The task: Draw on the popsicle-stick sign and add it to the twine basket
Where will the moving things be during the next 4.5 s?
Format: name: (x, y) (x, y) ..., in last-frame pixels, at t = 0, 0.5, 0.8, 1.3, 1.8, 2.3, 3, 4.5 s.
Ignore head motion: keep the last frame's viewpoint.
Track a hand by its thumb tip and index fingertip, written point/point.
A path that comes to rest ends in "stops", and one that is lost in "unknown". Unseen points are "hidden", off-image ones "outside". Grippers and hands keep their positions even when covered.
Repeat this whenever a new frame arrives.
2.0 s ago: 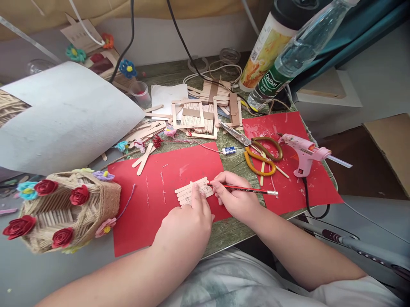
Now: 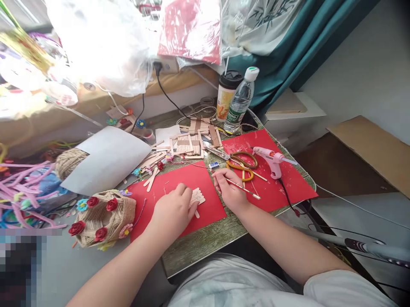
red pencil: hidden hidden (226, 196) (221, 195) (215, 195) (213, 197) (216, 199) (200, 168)
popsicle-stick sign: (196, 198) (195, 195) (194, 190) (185, 194) (182, 195) (183, 197) (184, 200) (179, 201)
left hand: (196, 203)/(190, 200) (194, 206)/(195, 190) (196, 206)/(202, 189) (175, 212)/(176, 203) (178, 210)/(173, 200) (174, 211)/(174, 215) (166, 211)/(165, 197) (242, 246)/(242, 249)

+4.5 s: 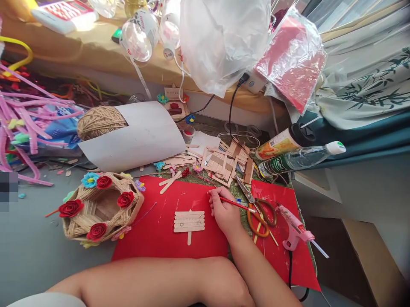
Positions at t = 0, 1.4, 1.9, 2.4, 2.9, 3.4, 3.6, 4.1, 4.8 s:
red pencil: (232, 202) (236, 204) (234, 207) (236, 204) (236, 205) (237, 206) (243, 203) (225, 198) (225, 195)
right hand: (214, 191)/(210, 197) (216, 190)/(213, 196) (213, 196)/(211, 203) (215, 195)/(212, 203) (217, 193)/(214, 200) (221, 194)/(220, 192) (237, 194)/(233, 192) (209, 193)/(208, 196) (207, 188)/(206, 195)

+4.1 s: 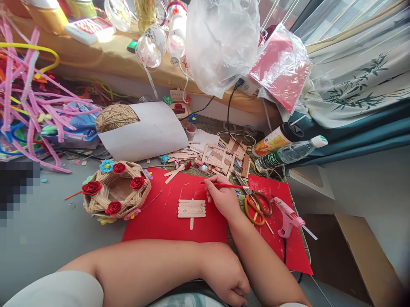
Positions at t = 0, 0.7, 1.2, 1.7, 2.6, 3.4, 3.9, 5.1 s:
red pencil: (224, 185) (224, 183) (222, 185) (223, 186) (227, 187) (219, 220) (224, 218) (224, 212)
popsicle-stick sign: (192, 209) (192, 209) (192, 209) (192, 209) (192, 209) (192, 207) (190, 214) (207, 200)
left hand: outside/(229, 293) (237, 299)/(233, 297) (235, 299)/(232, 298) (233, 301)/(231, 297) (239, 303)/(231, 296) outside/(228, 294) stops

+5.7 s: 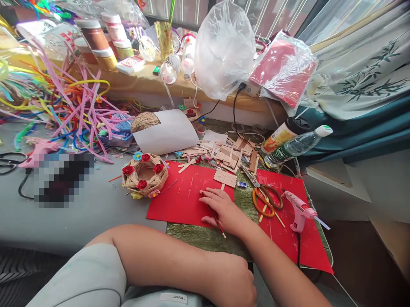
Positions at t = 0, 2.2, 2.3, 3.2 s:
red pencil: (216, 218) (210, 182) (207, 184) (203, 188)
red paper sheet: (192, 194) (209, 211) stops
right hand: (205, 219)/(200, 201) (195, 179)/(192, 182) (193, 178)/(191, 182) (189, 183)/(190, 190)

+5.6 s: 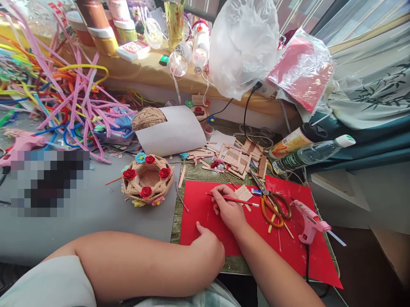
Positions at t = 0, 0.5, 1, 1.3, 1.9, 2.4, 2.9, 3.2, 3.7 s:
red pencil: (232, 200) (248, 238) (258, 243) (254, 221) (244, 212) (246, 216) (248, 218) (244, 216) (244, 216)
popsicle-stick sign: (243, 194) (243, 194) (243, 194) (240, 197) (232, 197) (235, 206) (231, 202) stops
right hand: (216, 190)/(216, 196) (227, 223)/(224, 229) (240, 219)/(235, 212) (251, 210)/(243, 198) (234, 208)/(240, 191) (234, 213)/(242, 199) (240, 208)/(244, 199) (233, 211)/(242, 197) (234, 210)/(239, 197)

